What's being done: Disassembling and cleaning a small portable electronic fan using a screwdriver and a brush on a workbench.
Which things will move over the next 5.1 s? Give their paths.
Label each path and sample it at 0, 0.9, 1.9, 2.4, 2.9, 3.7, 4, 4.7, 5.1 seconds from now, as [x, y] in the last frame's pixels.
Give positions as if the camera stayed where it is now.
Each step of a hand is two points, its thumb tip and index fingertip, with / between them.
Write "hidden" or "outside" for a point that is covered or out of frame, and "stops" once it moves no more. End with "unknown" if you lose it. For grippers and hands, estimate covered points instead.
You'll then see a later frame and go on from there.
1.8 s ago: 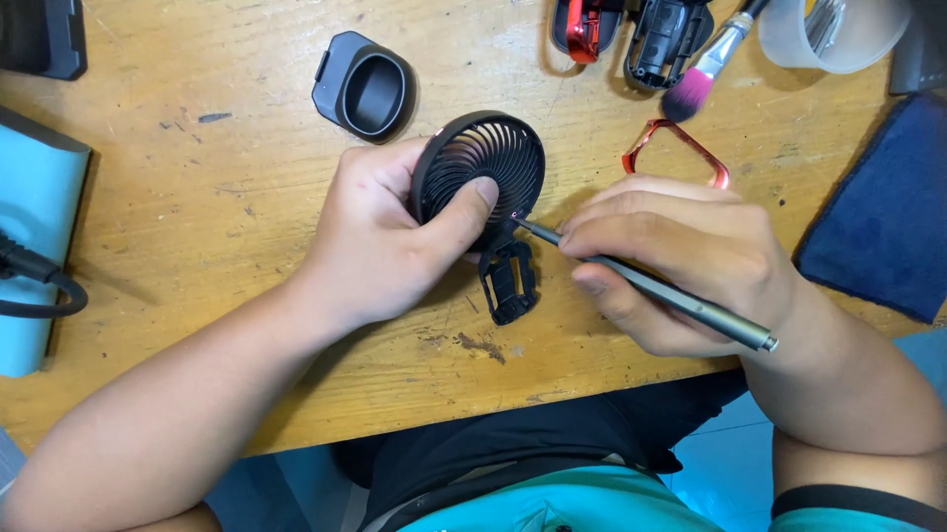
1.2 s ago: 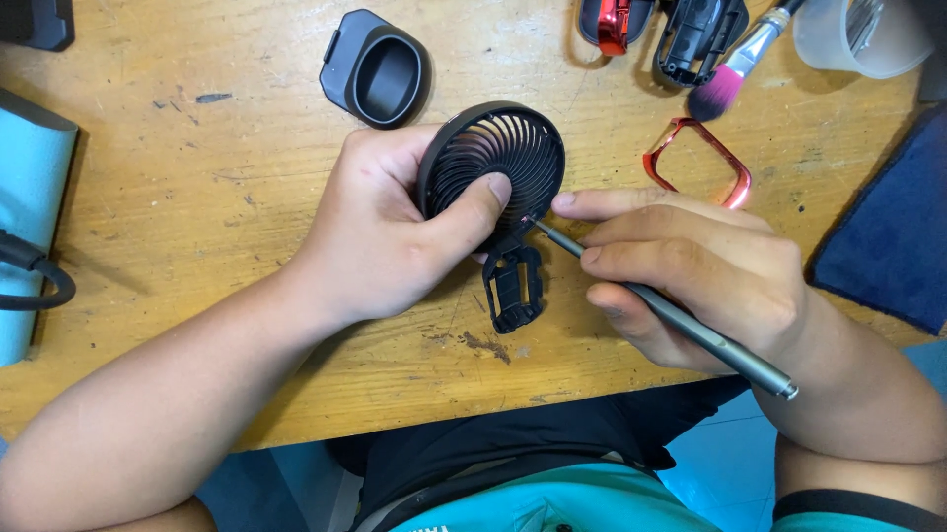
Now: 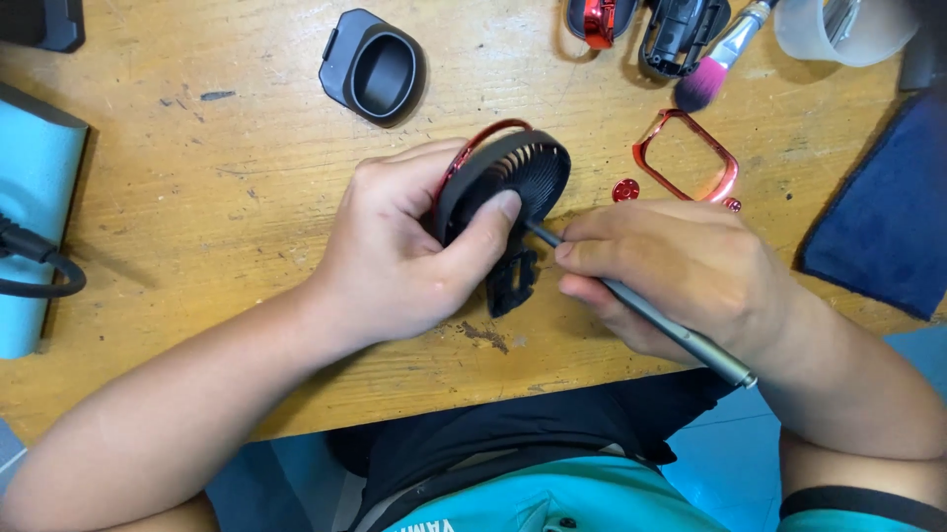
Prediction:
gray precision screwdriver: [644, 307] [647, 344] [664, 408] [785, 265] [815, 222] outside outside outside outside
black spiral fan grille with handle half: [505, 195] [548, 239] [595, 295] [612, 172] outside [498, 125] [481, 169] [624, 219] [603, 97]
round red trim ring: [481, 143] [466, 233] [528, 258] [559, 156] outside hidden hidden outside outside
left hand: [516, 203]/[490, 227] [536, 215]/[482, 245] [559, 249]/[514, 259] [564, 134]/[530, 153] outside [723, 20]/outside outside [531, 258]/[516, 214] [559, 187]/[547, 135]
right hand: [563, 292]/[565, 271] [711, 442]/[576, 314] [617, 430]/[626, 356] [852, 289]/[697, 220] [865, 258]/[736, 160] outside outside outside outside

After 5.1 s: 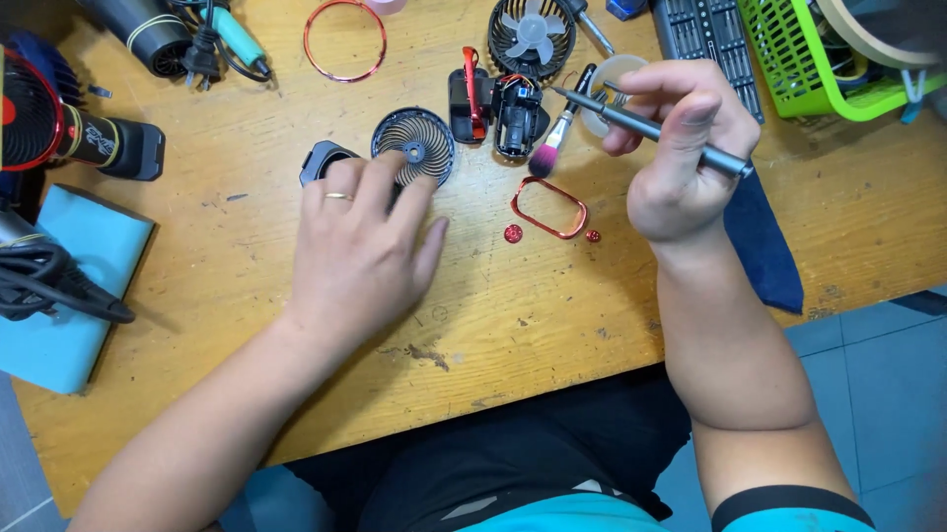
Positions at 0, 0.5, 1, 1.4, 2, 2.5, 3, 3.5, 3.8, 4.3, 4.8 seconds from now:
gray precision screwdriver: [654, 130] [709, 101] [728, 100] [607, 129] [523, 173] [531, 161] [586, 214] [568, 235] [570, 232] [589, 219] [583, 204]
black spiral fan grille with handle half: [411, 151] [398, 143] [384, 134] stops
black fan motor housing with wired battery: [528, 59] [544, 60] [568, 62] [428, 113] [425, 168] [424, 168] [442, 197] [439, 205] [441, 211] stops
translucent fan blade: [531, 31] [538, 30] [548, 29] [396, 99] [421, 163] [416, 167] [436, 195] [432, 211] [435, 220] stops
right hand: [702, 104]/[625, 86] [727, 92]/[665, 65] [762, 112]/[697, 73] [579, 153]/[583, 118] [501, 211]/[503, 175] [505, 211]/[517, 165] [557, 227]/[556, 194] [533, 241]/[537, 212] [540, 243]/[543, 213] [560, 218]/[561, 208] [562, 198]/[560, 197]

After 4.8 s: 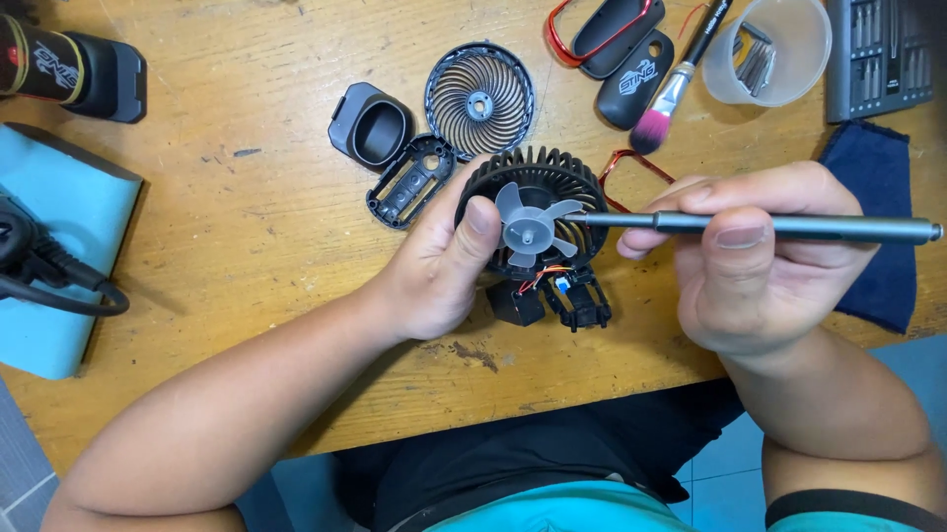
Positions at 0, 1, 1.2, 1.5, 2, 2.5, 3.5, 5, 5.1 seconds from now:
gray precision screwdriver: [747, 225] [762, 220] [852, 184] [631, 155] [629, 166] [714, 146] [689, 94] [758, 127] [806, 149]
black fan motor housing with wired battery: [533, 214] [533, 196] [542, 181] [546, 179] [540, 200] [536, 204] [535, 224] [506, 208] [500, 201]
translucent fan blade: [528, 231] [531, 210] [544, 184] [570, 181] [574, 206] [642, 200] [568, 112] stops
left hand: [483, 208]/[541, 180] [485, 184]/[539, 168] [466, 166]/[531, 163] [513, 192]/[546, 133] [557, 280]/[554, 130] [548, 260]/[554, 135] [548, 261]/[574, 154] [503, 208]/[530, 158] [492, 208]/[527, 179]
right hand: [727, 218]/[700, 203] [743, 205]/[715, 190] [850, 206]/[828, 163] [541, 248]/[602, 187] [567, 235]/[604, 182] [640, 226]/[685, 185] [703, 208]/[643, 164] [699, 137]/[710, 117] [755, 146]/[752, 103]

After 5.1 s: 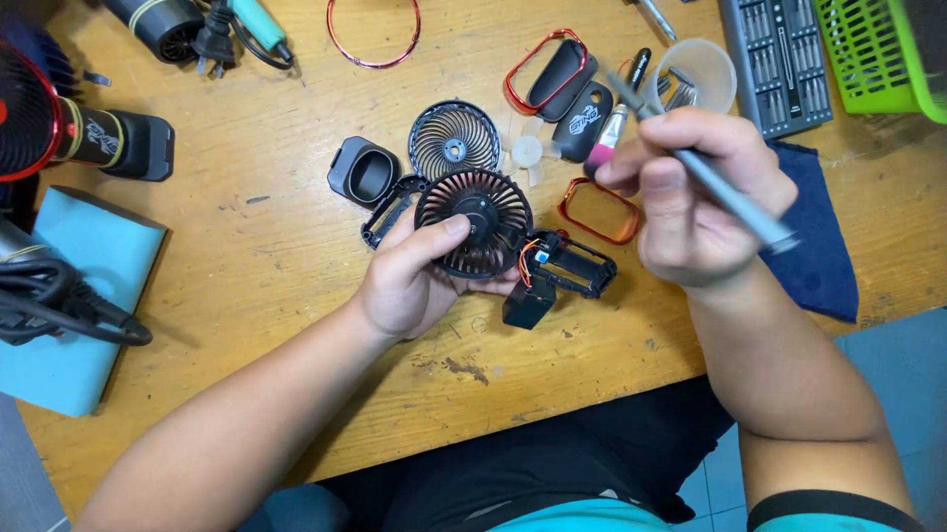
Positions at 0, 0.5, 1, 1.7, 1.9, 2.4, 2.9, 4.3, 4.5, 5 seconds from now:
gray precision screwdriver: [695, 160] [712, 186] [698, 169] [686, 197] [695, 189] [690, 161] [638, 142] [674, 254] [679, 263] [684, 231]
black fan motor housing with wired battery: [473, 225] [459, 222] [468, 222] [477, 225] [474, 226] [474, 225] [480, 224] [457, 214] [453, 216] [461, 213]
left hand: [467, 230]/[496, 206] [452, 222]/[491, 187] [458, 230]/[483, 186] [464, 246]/[490, 173] [464, 249]/[491, 178] [469, 248]/[494, 183] [476, 242]/[493, 181] [435, 232]/[447, 167] [439, 237]/[437, 168] [455, 242]/[420, 161]
right hand: [656, 160]/[653, 129] [686, 199]/[654, 184] [676, 181]/[654, 167] [691, 201]/[663, 189] [672, 199]/[646, 188] [663, 164]/[641, 171] [635, 119]/[608, 152] [653, 275]/[657, 239] [686, 287]/[649, 246] [685, 251]/[651, 217]

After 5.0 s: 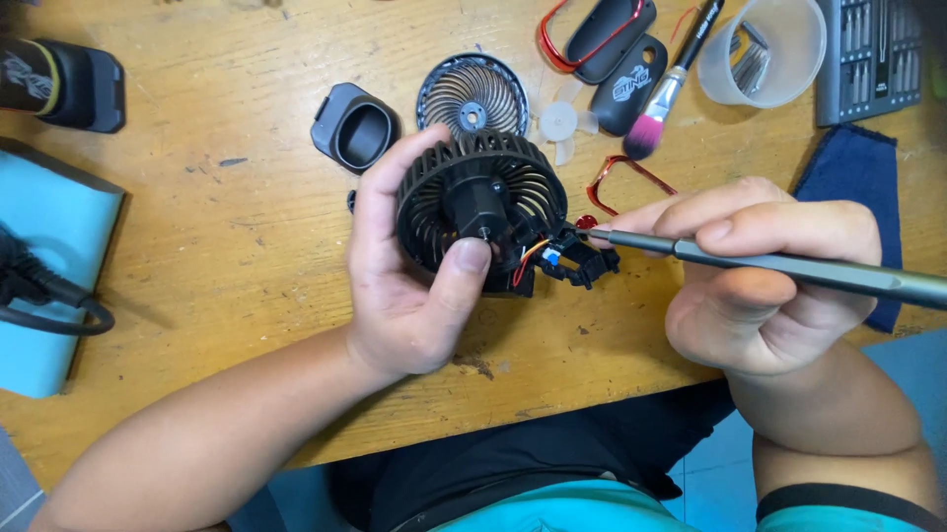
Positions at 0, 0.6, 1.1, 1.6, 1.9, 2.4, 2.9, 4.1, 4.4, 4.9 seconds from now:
gray precision screwdriver: [769, 263] [754, 159] [720, 157] [738, 165] [737, 168] [731, 147] [731, 169] [656, 251] [599, 255] [569, 271]
black fan motor housing with wired battery: [481, 207] [481, 182] [484, 191] [470, 187] [469, 183] [471, 189] [459, 180] [449, 159] [463, 170] [484, 208]
left hand: [473, 244]/[433, 137] [509, 225]/[443, 104] [513, 206]/[487, 144] [501, 199]/[484, 161] [500, 199]/[481, 159] [501, 203]/[476, 165] [491, 192]/[468, 156] [473, 191]/[433, 151] [478, 202]/[450, 144] [506, 226]/[480, 135]
right hand: [776, 296]/[720, 234] [736, 157]/[698, 156] [708, 159]/[663, 177] [715, 172]/[674, 162] [705, 176]/[665, 170] [714, 150]/[664, 158] [708, 176]/[659, 175] [598, 216]/[600, 194] [538, 220]/[556, 212] [546, 220]/[561, 222]

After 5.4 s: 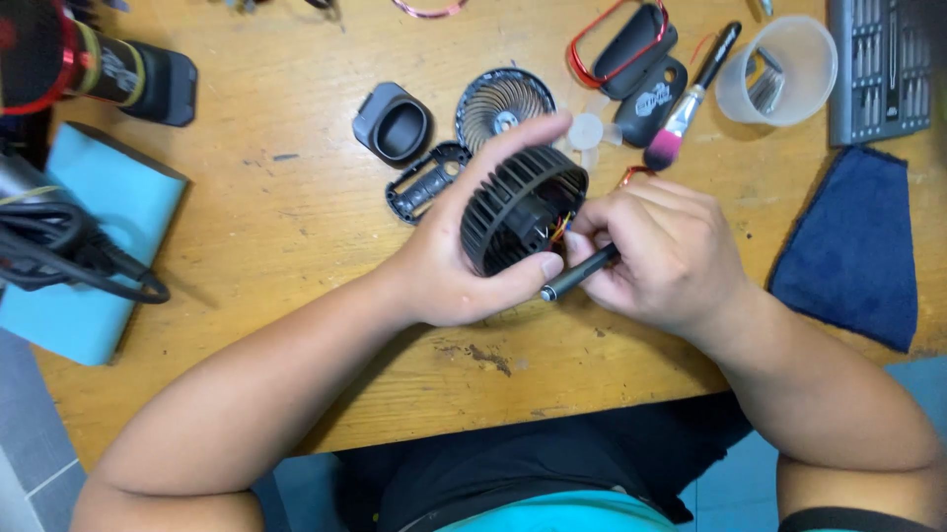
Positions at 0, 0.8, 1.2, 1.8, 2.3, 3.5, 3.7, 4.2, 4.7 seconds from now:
gray precision screwdriver: [589, 266] [591, 265] [613, 236] [633, 237] [642, 189] [920, 147] [823, 136] [685, 219] [692, 202]
black fan motor housing with wired battery: [525, 211] [520, 213] [480, 181] [493, 200] [496, 172] [557, 228] [558, 228] [610, 181] [612, 170]
left hand: [556, 261]/[557, 121] [535, 249]/[544, 142] [528, 209]/[481, 96] [544, 297]/[492, 109] [443, 144]/[539, 160] [561, 230]/[548, 161] [572, 247]/[563, 181] [573, 256]/[557, 241] [567, 248]/[564, 238]
right hand: [568, 231]/[591, 230] [576, 239]/[596, 238] [555, 251]/[598, 217] [571, 250]/[606, 208] [606, 200]/[596, 168] outside/[894, 122] [859, 107]/[804, 91] [677, 226]/[669, 203] [725, 195]/[668, 186]

